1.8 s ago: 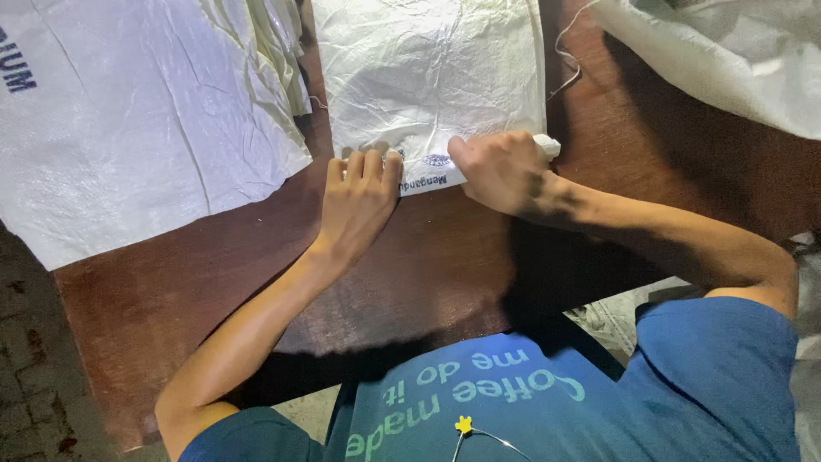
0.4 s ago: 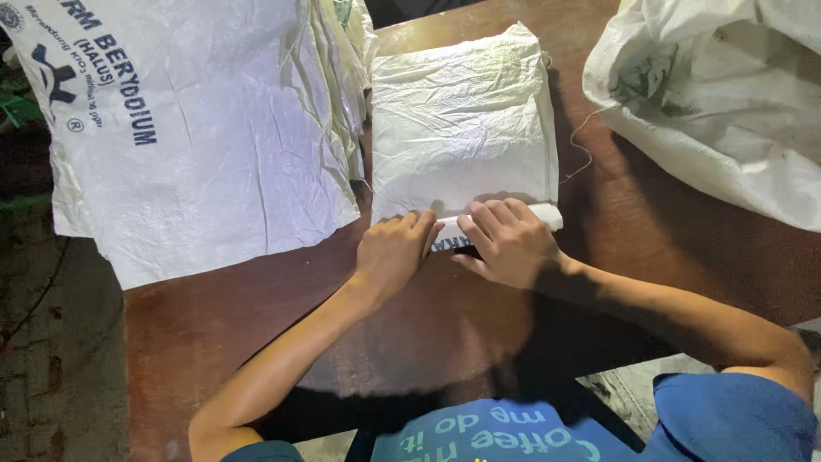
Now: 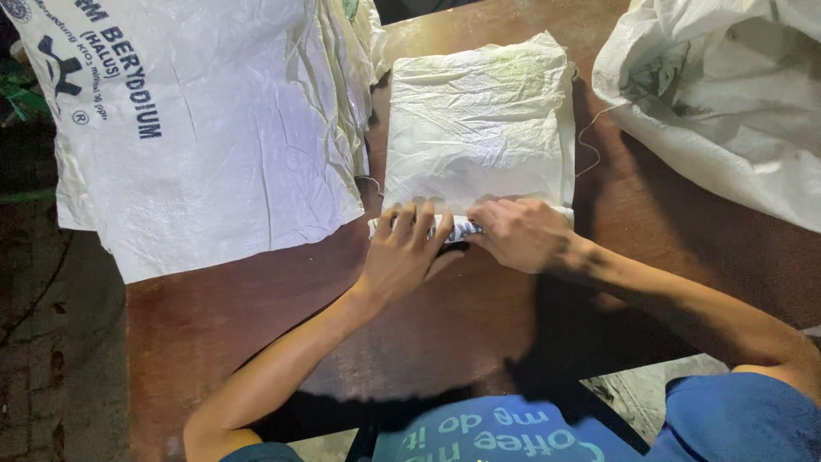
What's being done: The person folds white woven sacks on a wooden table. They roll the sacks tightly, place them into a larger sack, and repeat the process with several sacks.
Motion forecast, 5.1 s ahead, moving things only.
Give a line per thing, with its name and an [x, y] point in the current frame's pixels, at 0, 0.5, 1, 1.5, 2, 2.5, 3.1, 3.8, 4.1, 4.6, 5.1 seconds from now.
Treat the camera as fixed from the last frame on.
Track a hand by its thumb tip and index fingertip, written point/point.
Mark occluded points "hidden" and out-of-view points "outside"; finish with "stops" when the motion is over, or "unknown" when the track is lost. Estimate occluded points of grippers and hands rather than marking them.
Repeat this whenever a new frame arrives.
white woven sack: [477, 157] [468, 149] [465, 161] [469, 162] [470, 170] [478, 188] [463, 193] [462, 187] [458, 186] [457, 201] [457, 205]
left hand: [457, 249]/[445, 211] [450, 247]/[432, 216] [454, 255]/[430, 220] [456, 259]/[438, 210] [451, 253]/[434, 222] [453, 268]/[442, 209] [416, 256]/[423, 222] [415, 266]/[417, 241] [412, 260]/[414, 241] [418, 280]/[416, 240] [404, 265]/[428, 213]
right hand: [467, 242]/[473, 216] [468, 242]/[481, 210] [459, 254]/[470, 208] [466, 249]/[476, 211] [459, 261]/[469, 210] [470, 264]/[484, 229] [457, 263]/[472, 220] [491, 233]/[485, 214] [493, 229]/[492, 225] [486, 266]/[468, 222] [492, 260]/[494, 225]

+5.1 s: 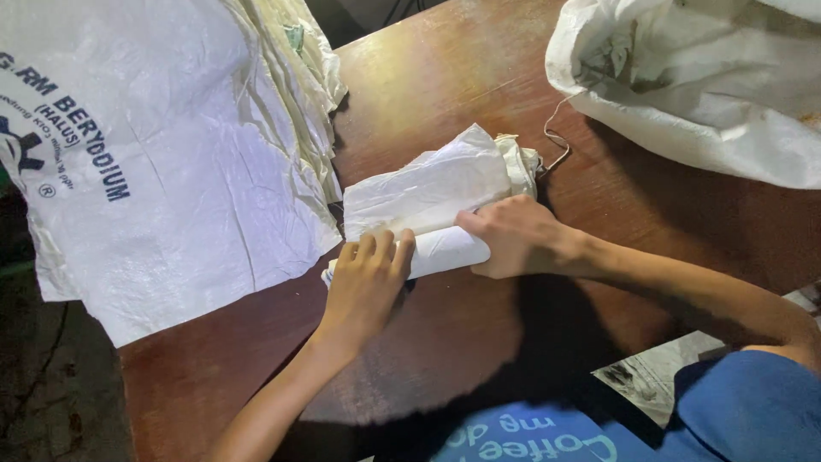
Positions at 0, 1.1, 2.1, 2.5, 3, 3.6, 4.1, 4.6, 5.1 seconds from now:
white woven sack: [434, 216] [434, 230] [437, 249] [441, 243] [453, 248] [609, 257] outside [731, 102] [719, 105]
large open white sack: [693, 83] [693, 83] [693, 83] [693, 83] [693, 83] [693, 83] [766, 126] outside [768, 147]
left hand: [390, 282]/[404, 229] [422, 258]/[396, 238] [420, 248]/[396, 241] [439, 260]/[404, 231] [450, 285]/[407, 236] [575, 280]/[580, 204] [663, 59]/[707, 36] [697, 53]/[795, 16] [690, 64]/[767, 37]
right hand: [476, 265]/[473, 230] [446, 275]/[442, 223] [448, 288]/[451, 226] [453, 268]/[444, 212] [483, 288]/[460, 216] [655, 330]/[662, 260] [803, 242]/outside [662, 82]/[707, 50] [656, 66]/[676, 55]

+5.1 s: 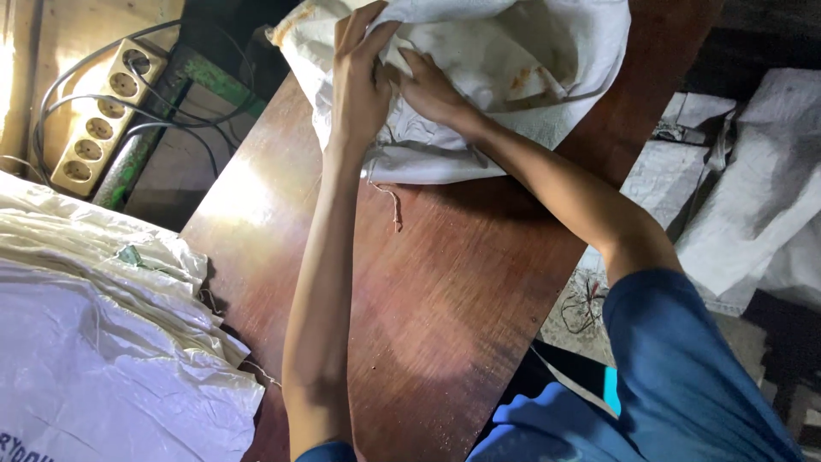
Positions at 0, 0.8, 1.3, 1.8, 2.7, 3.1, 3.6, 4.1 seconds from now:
white woven sack with blue print: [103, 379] [103, 379] [103, 379] [78, 427] [233, 383] [294, 366] [295, 368] [225, 313]
large open white sack: [468, 85] [462, 85] [456, 76] [384, 110] stops
left hand: [376, 70]/[397, 22] [364, 129]/[345, 97] [356, 122]/[279, 72] [235, 360]/[179, 352] [248, 430]/[244, 410] outside outside outside
right hand: [387, 66]/[401, 44] [398, 82]/[403, 61] [390, 69]/[387, 51] [333, 229]/[320, 219] [299, 299]/[249, 277] [368, 248]/[341, 260] [312, 286]/[298, 290] [261, 265]/[271, 240]

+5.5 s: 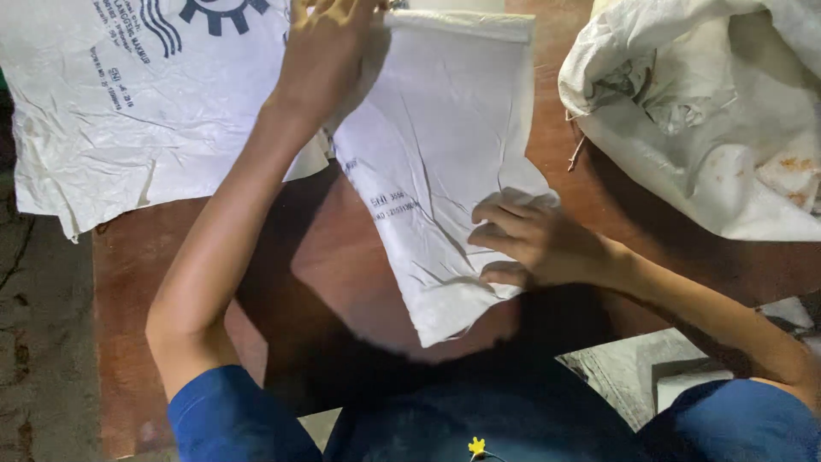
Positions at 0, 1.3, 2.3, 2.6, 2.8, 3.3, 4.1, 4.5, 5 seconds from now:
white woven sack with blue print: [443, 167] [467, 157] [460, 141] [467, 137] [471, 129] [467, 127] [470, 117] [476, 119] [473, 130]
left hand: [358, 38]/[373, 4] [473, 112]/[473, 61] [448, 253]/[451, 216] [425, 286]/[449, 203] [419, 256]/[437, 196] [410, 222]/[427, 196] [441, 238]/[459, 182] [425, 215]/[451, 184] [440, 235]/[454, 204]
right hand: [485, 280]/[475, 242] [513, 261]/[484, 238] [497, 249]/[480, 222] [499, 225]/[476, 189] [493, 213]/[469, 188] [501, 221]/[491, 197] [496, 188]/[503, 195] [497, 203]/[498, 195] [542, 198]/[523, 175]

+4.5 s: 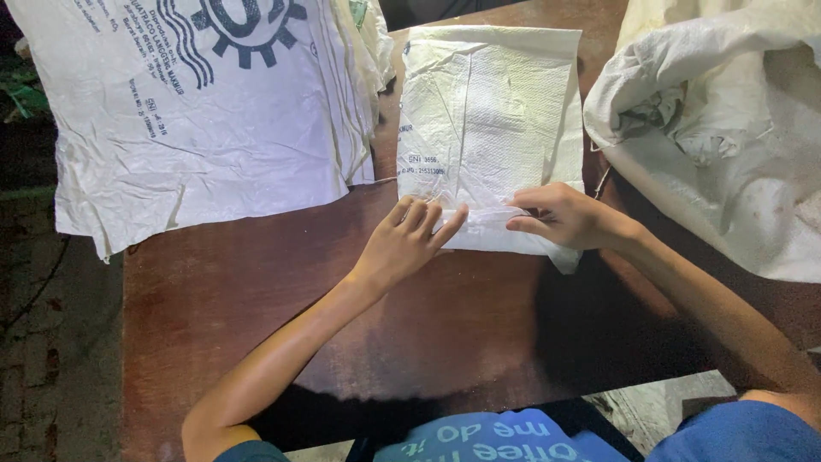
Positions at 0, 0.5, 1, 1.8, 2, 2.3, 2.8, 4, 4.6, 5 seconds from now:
white woven sack with blue print: [490, 144] [487, 154] [485, 148] [471, 168] [472, 169] [484, 185] [487, 188] [490, 206] [492, 219] [493, 222]
left hand: [437, 237]/[464, 207] [451, 258]/[466, 228] [458, 260]/[449, 216] [466, 248]/[423, 211] [469, 256]/[429, 220] [448, 251]/[460, 222] [461, 272]/[452, 219] [456, 269]/[456, 209] [466, 276]/[459, 216] [452, 270]/[458, 213]
right hand: [510, 228]/[511, 220] [557, 226]/[537, 202] [497, 259]/[506, 218] [485, 270]/[484, 207] [485, 267]/[496, 214] [499, 275]/[507, 233] [506, 257]/[500, 227] [491, 277]/[492, 217] [500, 282]/[494, 223] [499, 281]/[493, 215]

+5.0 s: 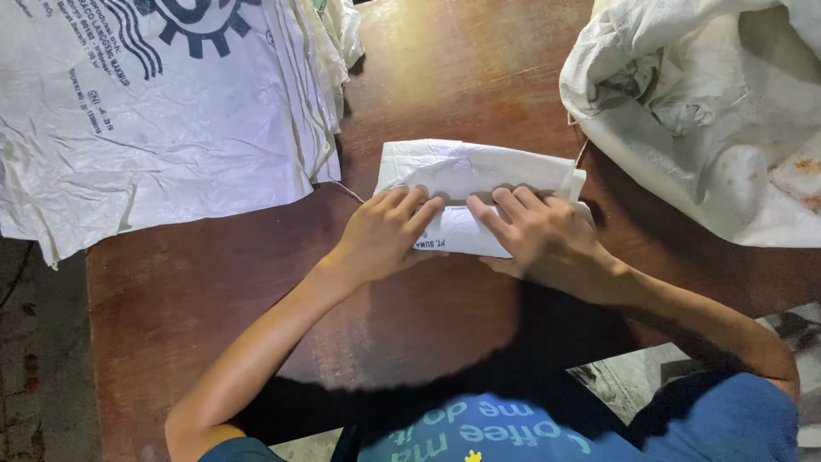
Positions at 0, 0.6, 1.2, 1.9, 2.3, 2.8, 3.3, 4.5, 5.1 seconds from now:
white woven sack with blue print: [475, 205] [480, 231] [482, 215] [477, 213] [480, 212] [481, 209] [486, 222] stops
left hand: [436, 256]/[439, 198] [445, 265]/[445, 207] [461, 240]/[439, 184] [467, 230]/[439, 169] [470, 232]/[439, 167] [472, 224]/[438, 158] [479, 208]/[445, 186] [474, 191]/[432, 204] [470, 191]/[431, 206]
right hand: [483, 264]/[474, 198] [486, 271]/[480, 237] [470, 256]/[481, 186] [472, 254]/[485, 183] [475, 254]/[483, 182] [476, 243]/[482, 177] [481, 251]/[478, 202] [485, 260]/[485, 182] [483, 262]/[480, 183]

